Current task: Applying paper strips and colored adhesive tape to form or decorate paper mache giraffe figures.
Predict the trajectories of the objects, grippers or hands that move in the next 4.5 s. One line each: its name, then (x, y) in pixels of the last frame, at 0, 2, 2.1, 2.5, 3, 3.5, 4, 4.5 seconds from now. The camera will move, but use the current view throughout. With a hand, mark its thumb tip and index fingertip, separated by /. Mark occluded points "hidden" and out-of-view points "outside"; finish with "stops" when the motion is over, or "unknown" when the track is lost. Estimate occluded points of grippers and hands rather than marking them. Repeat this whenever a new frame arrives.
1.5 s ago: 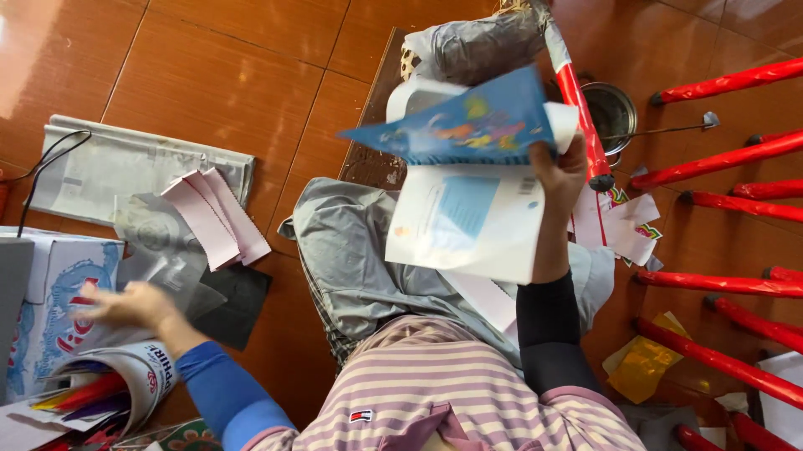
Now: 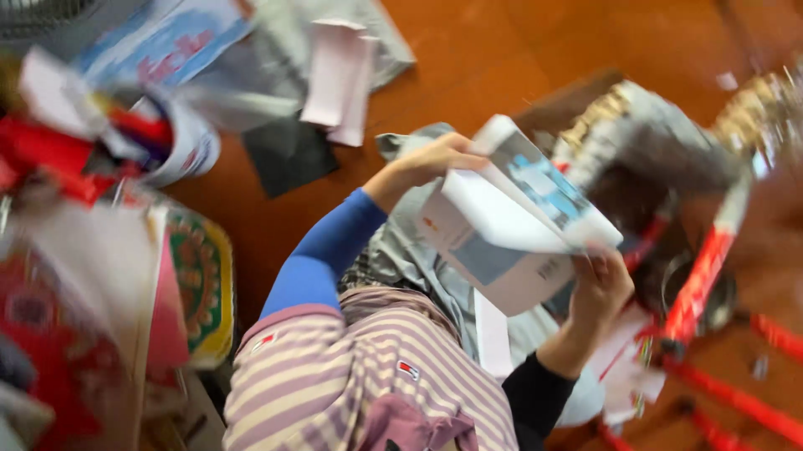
blue book front cover: (521, 207) (516, 201) (517, 203) (507, 244) (563, 203) (557, 260) (542, 278) (626, 339)
white book back cover with blue panel: (496, 257) (510, 255) (497, 243) (493, 246) (486, 250) (460, 244) (440, 232) (326, 211)
right hand: (574, 254)/(590, 241) (588, 261)/(597, 253) (579, 249)/(589, 244) (573, 261)/(569, 257) (546, 277)/(530, 297) (620, 218)/(613, 214) (619, 269)/(600, 274) (668, 346)/(653, 336)

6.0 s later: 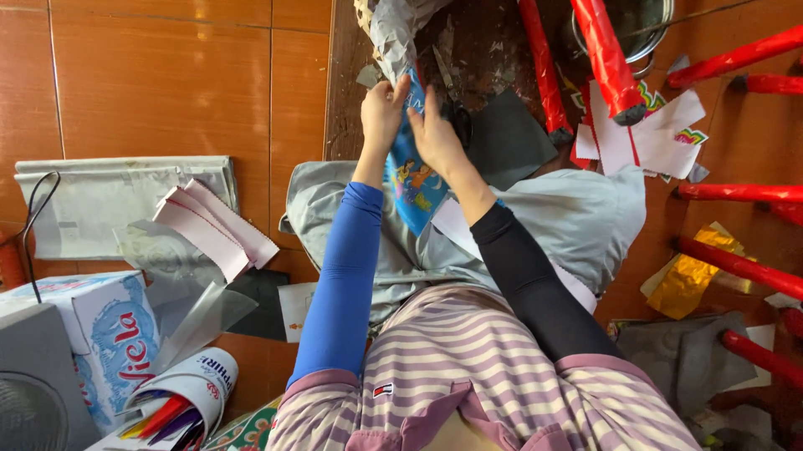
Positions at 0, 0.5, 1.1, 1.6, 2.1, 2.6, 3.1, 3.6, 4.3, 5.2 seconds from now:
blue book front cover: (412, 163) (412, 127) (420, 119) (415, 117) (415, 116) (413, 109) (410, 102) (408, 104) (401, 96) (399, 105)
paper mache giraffe with red legs: (395, 28) (396, 29) (399, 40) (395, 46) (389, 51) (389, 54) (390, 53) (386, 53) (385, 38) (389, 53)
left hand: (407, 74)/(397, 96) (402, 121)/(390, 103) (428, 128)/(404, 102) (424, 125)/(424, 124) (428, 129)/(424, 120) (429, 128)/(423, 118) (405, 117)/(413, 107) (421, 116)/(414, 109) (410, 113)/(409, 109) (409, 119)/(408, 112)
right hand: (410, 107)/(426, 85) (423, 98)/(418, 108) (441, 101)/(430, 111) (430, 153)/(436, 133) (446, 161)/(437, 146) (433, 167)/(421, 153) (420, 131)/(432, 125) (428, 149)/(432, 129) (415, 133)/(412, 115) (410, 102)/(398, 121)

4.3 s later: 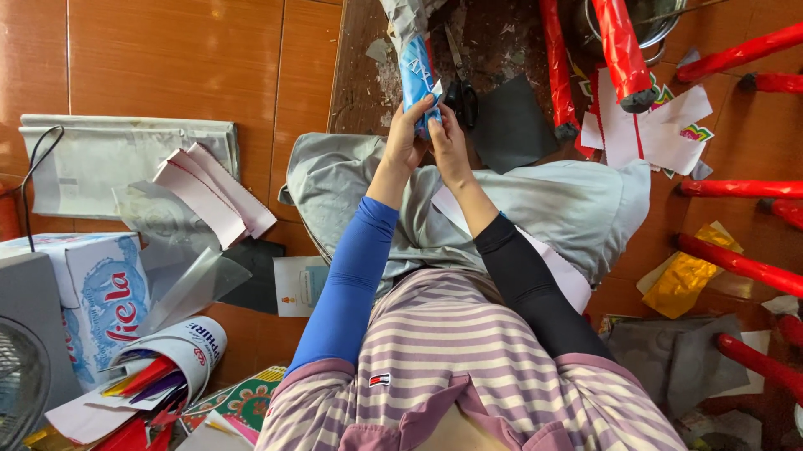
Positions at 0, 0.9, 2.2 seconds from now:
blue book front cover: (419, 80) (416, 89) (426, 103)
paper mache giraffe with red legs: (406, 18) (410, 34) (412, 55)
dark gray translucent sheet: (514, 121) (514, 121) (484, 138)
left hand: (428, 98)/(427, 94) (427, 104)/(426, 97) (399, 145)/(412, 146)
right hand: (433, 119)/(430, 100) (429, 86)/(415, 106) (490, 168)/(494, 166)

